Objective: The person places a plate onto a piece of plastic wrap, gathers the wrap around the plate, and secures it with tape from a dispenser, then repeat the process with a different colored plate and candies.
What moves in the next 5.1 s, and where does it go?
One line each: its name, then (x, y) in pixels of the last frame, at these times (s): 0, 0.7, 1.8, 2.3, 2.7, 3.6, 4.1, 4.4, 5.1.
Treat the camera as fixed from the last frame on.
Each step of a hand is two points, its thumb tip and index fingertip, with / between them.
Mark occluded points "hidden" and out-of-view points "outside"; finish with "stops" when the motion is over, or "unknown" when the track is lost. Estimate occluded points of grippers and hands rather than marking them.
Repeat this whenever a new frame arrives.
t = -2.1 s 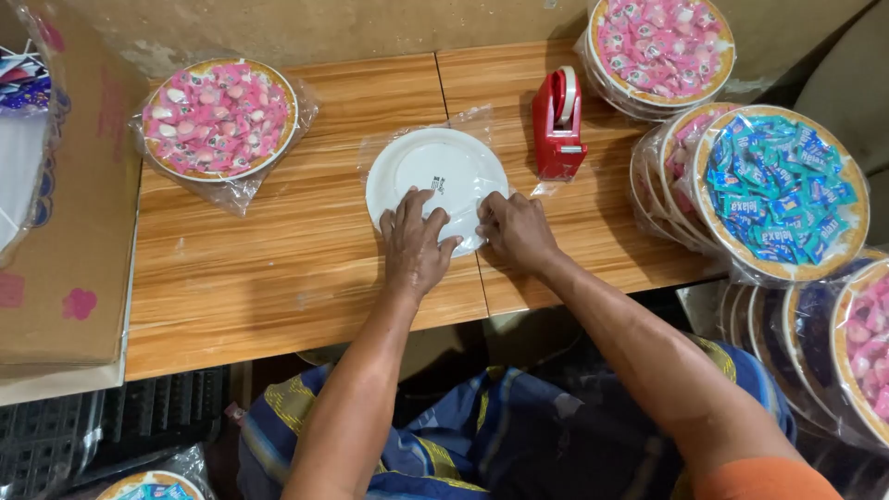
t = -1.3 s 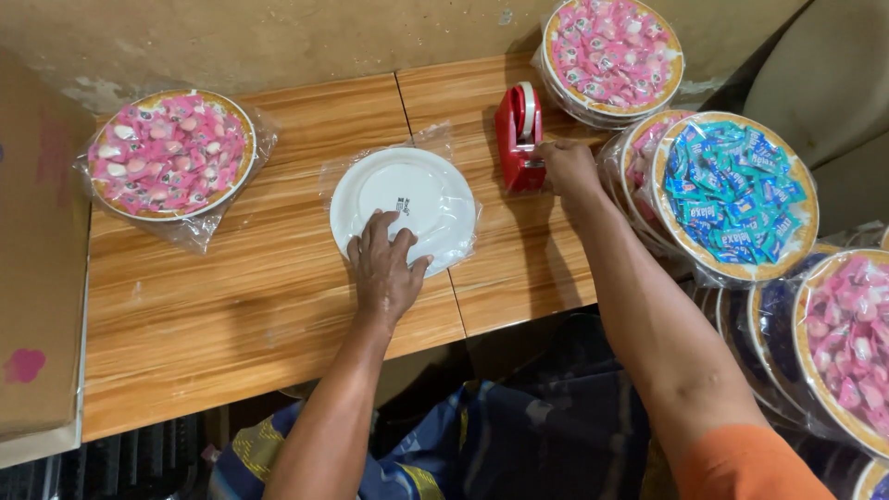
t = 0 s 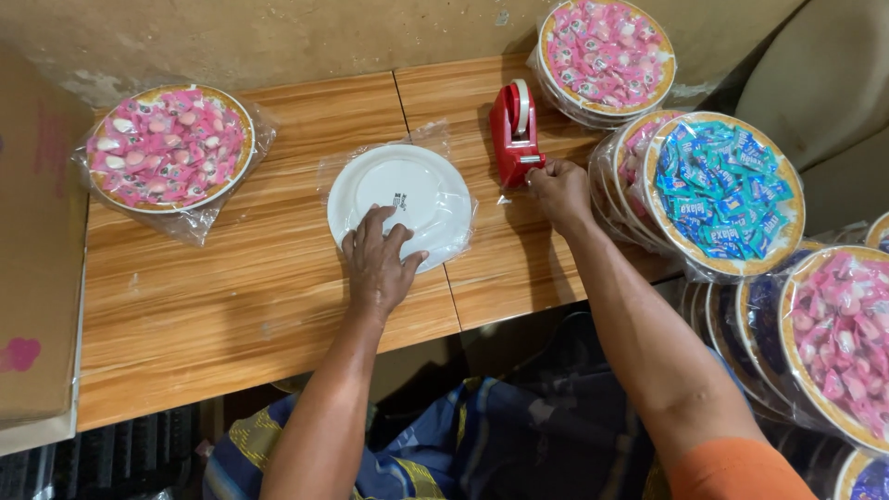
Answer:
strip of clear tape: (517, 190) (467, 219) (432, 242) (434, 240) hidden hidden hidden hidden hidden
left hand: (422, 254)/(409, 241) (422, 253)/(409, 241) (422, 253)/(409, 240) (422, 253)/(409, 239) (421, 255)/(409, 239) (420, 274)/(414, 231) (412, 266)/(399, 268) (414, 253)/(399, 258) (405, 256)/(408, 231)
right hand: (530, 177)/(533, 188) (479, 217)/(469, 223) (437, 253)/(434, 240) (436, 252)/(447, 230) (432, 246)/(447, 233) (430, 221)/(451, 221) (459, 209)/(459, 202) (461, 223)/(455, 214) (424, 255)/(427, 247)

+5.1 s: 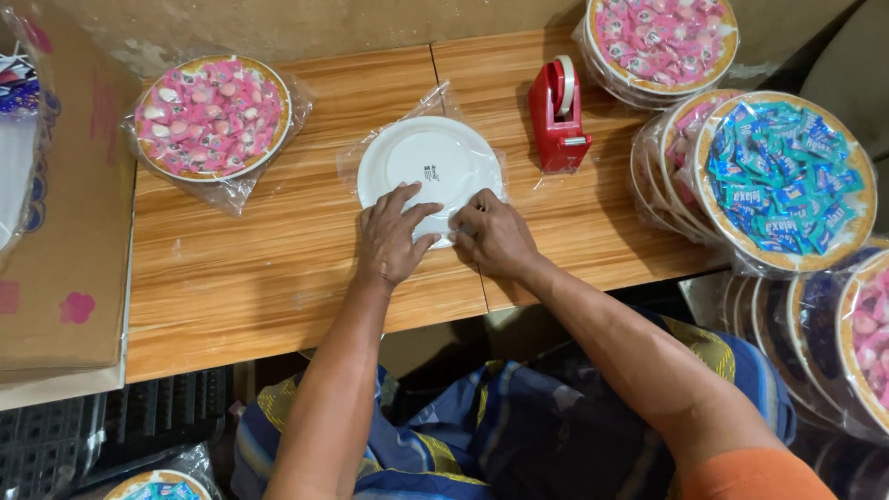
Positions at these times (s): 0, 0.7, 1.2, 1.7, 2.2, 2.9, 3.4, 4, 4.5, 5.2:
strip of clear tape: hidden hidden hidden (570, 143) (575, 147) (457, 227) (451, 236) (454, 233) hidden hidden
right hand: (454, 234)/(457, 226) (586, 132)/(583, 141) (581, 124)/(579, 135) (573, 153)/(574, 163) (583, 152)/(581, 157) (473, 222)/(463, 228) (470, 236)/(457, 239) (470, 236)/(451, 227) (490, 217)/(473, 204) (480, 237)/(451, 218)

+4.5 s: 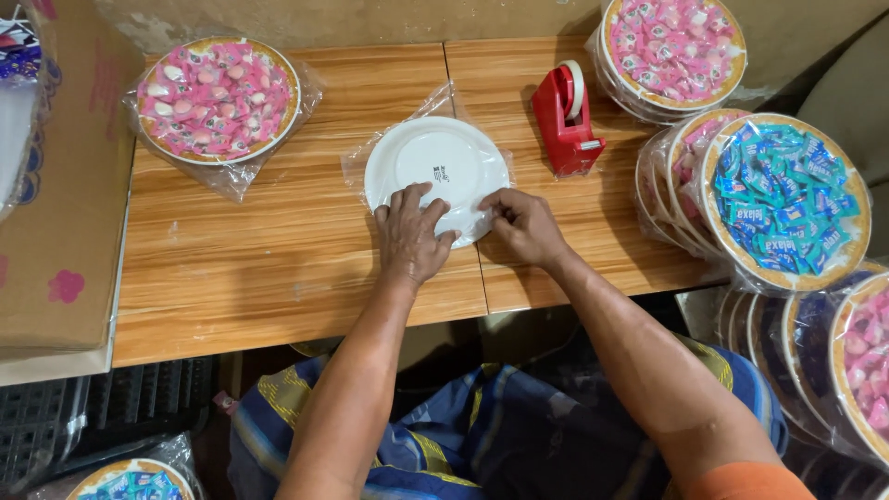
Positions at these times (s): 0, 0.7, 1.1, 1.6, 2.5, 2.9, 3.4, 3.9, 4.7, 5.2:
left hand: (452, 233)/(446, 214) (448, 233)/(443, 213) (458, 227)/(460, 205) (395, 186)/(393, 174) (416, 214)/(422, 199) (410, 263)/(424, 235) (435, 237)/(428, 240) (437, 239)/(429, 240) (449, 225)/(436, 213) (454, 222)/(436, 187)
right hand: (496, 219)/(480, 205) (485, 238)/(458, 217) (481, 224)/(464, 194) (488, 222)/(468, 208) (436, 266)/(443, 260) (437, 261)/(444, 258) (445, 270)/(451, 232) (451, 231)/(464, 239) (462, 226)/(476, 242) (463, 222)/(478, 235)

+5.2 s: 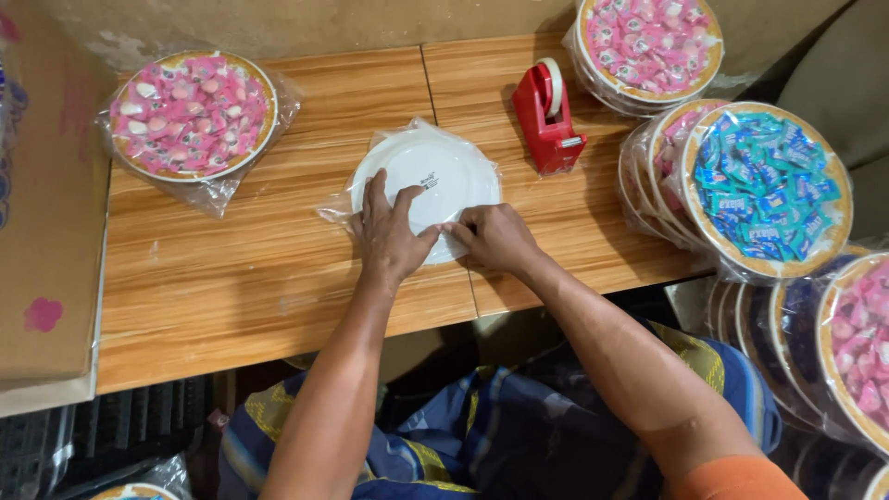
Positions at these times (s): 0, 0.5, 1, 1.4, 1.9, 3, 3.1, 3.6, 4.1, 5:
strip of clear tape: hidden hidden hidden (565, 144) (566, 148) (519, 189) (488, 205) (448, 236) (449, 235) hidden
right hand: (449, 227)/(465, 239) (582, 126)/(582, 131) (570, 124)/(569, 140) (576, 136)/(576, 147) (566, 145)/(575, 154) (533, 179)/(528, 181) (507, 193)/(500, 199) (467, 238)/(447, 229) (474, 244)/(448, 229) (469, 235)/(438, 223)

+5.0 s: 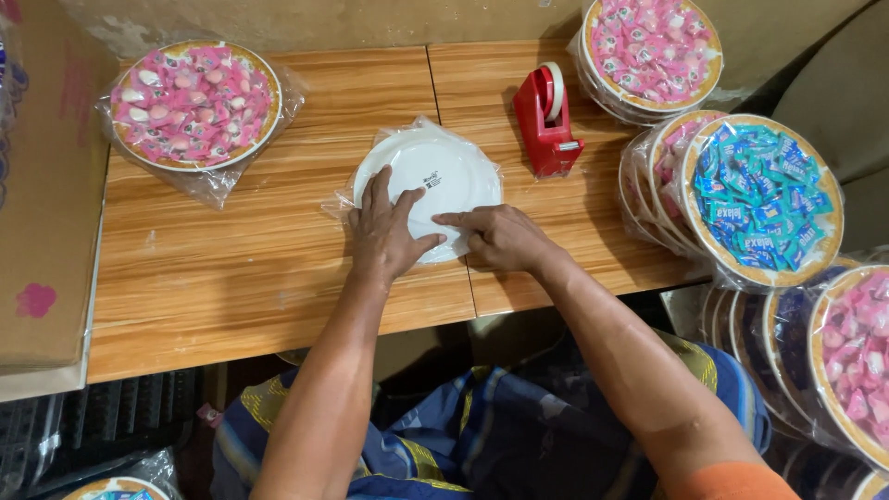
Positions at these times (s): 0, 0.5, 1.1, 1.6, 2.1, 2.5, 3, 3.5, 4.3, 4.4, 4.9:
left hand: (440, 236)/(421, 194) (425, 208)/(410, 188) (376, 192)/(377, 182) (371, 194)/(375, 189) (388, 203)/(404, 190) (398, 223)/(421, 218) (423, 248)/(417, 250) (442, 233)/(424, 218) (445, 220)/(420, 182) stops
right hand: (471, 235)/(441, 222) (485, 222)/(469, 181) (471, 214)/(454, 195) (494, 209)/(487, 178) (464, 245)/(457, 213) (440, 265)/(444, 254) (452, 224)/(456, 231) (458, 222)/(467, 232) (458, 224)/(467, 238) (472, 207)/(477, 216) (566, 133)/(568, 137)

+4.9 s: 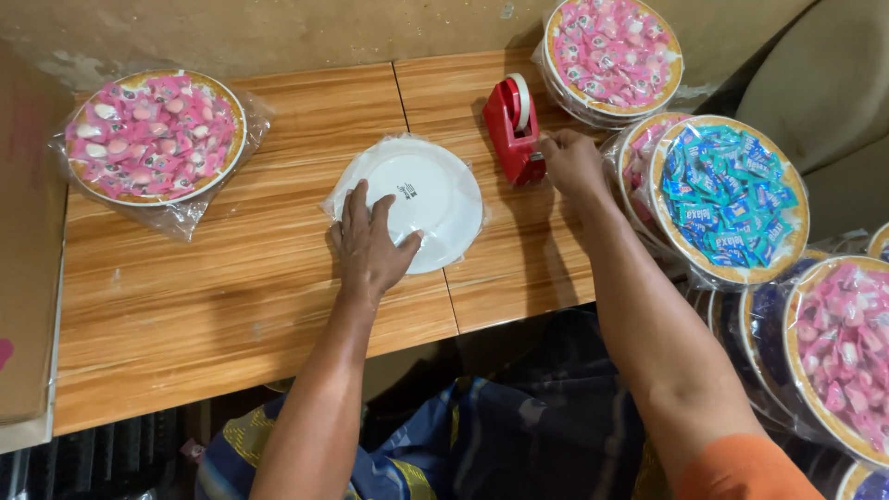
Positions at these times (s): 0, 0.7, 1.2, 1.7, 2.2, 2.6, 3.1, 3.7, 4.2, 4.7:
strip of clear tape: hidden (540, 154) (537, 158) (532, 173) (488, 198) (429, 239) (436, 240) hidden hidden hidden
right hand: (536, 141)/(539, 144) (547, 155)/(549, 158) (542, 168)/(544, 170) (539, 169)/(542, 177) (503, 185)/(493, 191) (456, 240)/(430, 234) (456, 242)/(430, 229) (463, 227)/(437, 200) (457, 242)/(428, 228) (468, 224)/(447, 190)

